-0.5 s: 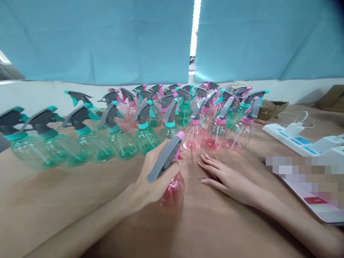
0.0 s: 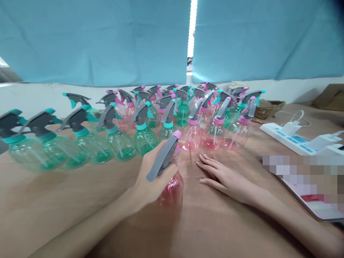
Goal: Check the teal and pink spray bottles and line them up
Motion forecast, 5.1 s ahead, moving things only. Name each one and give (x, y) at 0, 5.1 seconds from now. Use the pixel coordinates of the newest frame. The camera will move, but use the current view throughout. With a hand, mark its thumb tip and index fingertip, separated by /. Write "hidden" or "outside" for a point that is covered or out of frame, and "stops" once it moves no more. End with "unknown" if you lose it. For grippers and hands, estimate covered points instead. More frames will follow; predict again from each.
pink spray bottle: (169, 178) (177, 179)
left hand: (173, 162)/(174, 160) (184, 162)/(191, 148)
right hand: (204, 183)/(196, 163) (205, 200)/(197, 170)

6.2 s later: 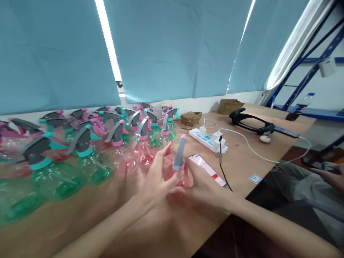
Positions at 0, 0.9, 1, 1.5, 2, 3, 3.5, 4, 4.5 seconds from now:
pink spray bottle: (180, 169) (184, 137) (183, 137) (184, 142) stops
teal spray bottle: outside outside outside outside outside outside hidden (29, 253) (115, 197)
left hand: (181, 171)/(172, 146) (161, 181)/(165, 175) (161, 181)/(165, 178) (124, 205)/(131, 204) outside outside unknown
right hand: (175, 188)/(176, 167) (180, 144)/(181, 132) (181, 146)/(184, 133) (143, 197)/(135, 196) outside outside outside outside/(49, 217) (103, 234)/(110, 178)

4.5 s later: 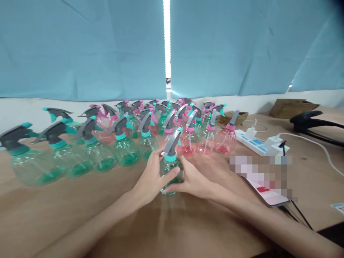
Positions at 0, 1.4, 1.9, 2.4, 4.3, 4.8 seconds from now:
teal spray bottle: (171, 169) (139, 166) stops
left hand: (177, 166)/(169, 150) (151, 160)/(149, 159) unknown
right hand: (164, 194)/(167, 153) (159, 178)/(151, 168) (159, 178)/(151, 170) (159, 178)/(151, 172) stops

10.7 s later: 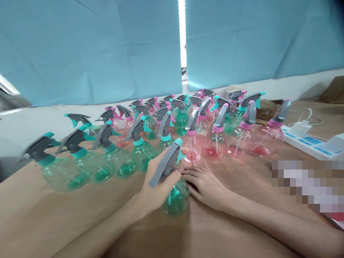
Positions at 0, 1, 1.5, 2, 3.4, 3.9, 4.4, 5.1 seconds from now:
teal spray bottle: (174, 186) hidden hidden (174, 187) outside (33, 184) (31, 183) (27, 180)
teal spray bottle: (58, 170) (58, 170) (58, 170) (58, 170) (58, 170) (58, 178) (58, 179) (47, 231)
right hand: (185, 184)/(178, 179) (185, 184)/(178, 178) (185, 184)/(177, 178) (185, 185)/(178, 178) (39, 197)/(58, 170) (33, 186)/(61, 170) (38, 189)/(62, 169) (25, 250)/(62, 213)

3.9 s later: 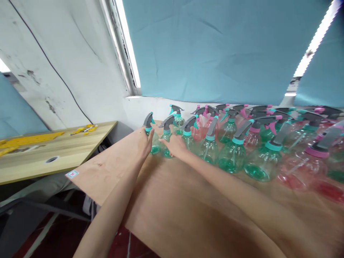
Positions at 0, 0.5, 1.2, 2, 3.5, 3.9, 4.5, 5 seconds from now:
teal spray bottle: (167, 140) (166, 140) (174, 168) (289, 192) (294, 187) (289, 188) (287, 186) (286, 186)
right hand: (159, 138)/(167, 135) (160, 141)/(168, 135) (170, 172)/(179, 162) (279, 203)/(280, 187) (284, 200)/(266, 185) (285, 200)/(269, 183) stops

